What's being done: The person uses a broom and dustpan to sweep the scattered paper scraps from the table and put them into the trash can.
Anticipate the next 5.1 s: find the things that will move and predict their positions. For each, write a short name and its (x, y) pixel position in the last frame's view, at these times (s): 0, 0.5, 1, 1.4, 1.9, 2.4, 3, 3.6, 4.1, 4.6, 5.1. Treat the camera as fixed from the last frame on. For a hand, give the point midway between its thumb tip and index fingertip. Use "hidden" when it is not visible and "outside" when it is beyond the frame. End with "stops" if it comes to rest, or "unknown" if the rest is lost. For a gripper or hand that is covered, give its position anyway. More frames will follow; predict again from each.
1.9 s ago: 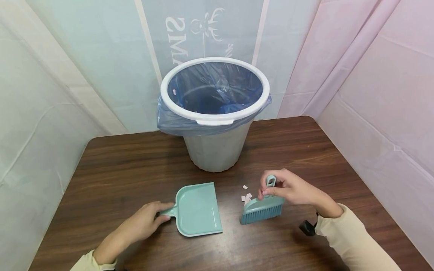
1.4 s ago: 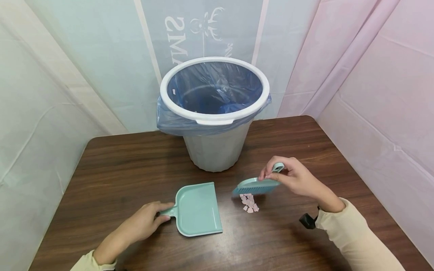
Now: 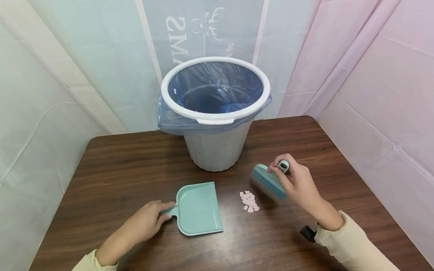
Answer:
teal hand brush: (271, 179) (267, 190) (245, 193) (236, 191) (223, 194) (218, 197) (219, 194) (233, 190) (233, 191) (224, 194) (218, 194)
pile of pink paper scraps: (250, 202) (250, 202) (244, 205) (234, 206) (222, 208) (209, 205) (205, 208) (205, 208) (206, 205) (202, 206) (202, 206)
right hand: (277, 169) (270, 177) (245, 186) (235, 184) (220, 182) (215, 185) (222, 181) (233, 176) (233, 176) (222, 182) (223, 177)

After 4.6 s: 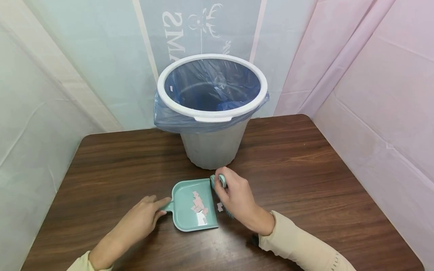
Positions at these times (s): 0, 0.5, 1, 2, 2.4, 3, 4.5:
mint green dustpan: (193, 205) (194, 205) (193, 205) (190, 201) (178, 195) (139, 171) (137, 50)
teal hand brush: (221, 193) (215, 192) (227, 188) (275, 181) stops
pile of pink paper scraps: (199, 205) (200, 205) (201, 206) (198, 201) (187, 196) (151, 170) (153, 57)
left hand: (170, 208) (170, 209) (169, 209) (166, 207) (151, 202) (108, 183) (92, 49)
right hand: (219, 180) (220, 175) (231, 171) (286, 161) stops

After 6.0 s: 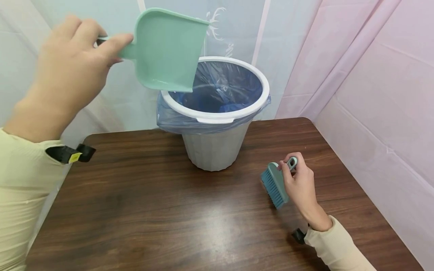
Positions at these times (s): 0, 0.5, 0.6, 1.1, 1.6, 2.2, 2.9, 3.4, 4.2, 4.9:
mint green dustpan: (167, 51) (121, 58) (115, 65) (99, 96) (108, 126) (135, 171) (177, 196) (197, 201) (214, 198) (220, 195)
teal hand brush: (278, 182) (278, 181) (278, 181) (278, 181) (277, 181) (277, 181) (277, 180) (276, 181) (264, 180) (228, 197)
left hand: (125, 42) (68, 49) (60, 55) (42, 88) (61, 124) (101, 172) (151, 197) (174, 202) (193, 200) (201, 200)
right hand: (289, 162) (289, 162) (289, 161) (288, 161) (289, 161) (288, 161) (287, 161) (286, 161) (263, 174) (213, 224)

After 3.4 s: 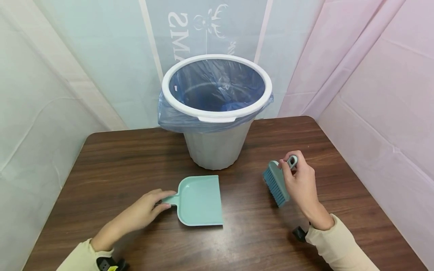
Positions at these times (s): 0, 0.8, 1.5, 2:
mint green dustpan: (199, 201) (215, 198) (222, 195) (223, 195)
teal hand brush: (279, 181) (266, 180) (229, 197) (228, 200)
left hand: (175, 202) (195, 199) (202, 199) (202, 197)
right hand: (288, 161) (265, 174) (215, 224) (210, 230)

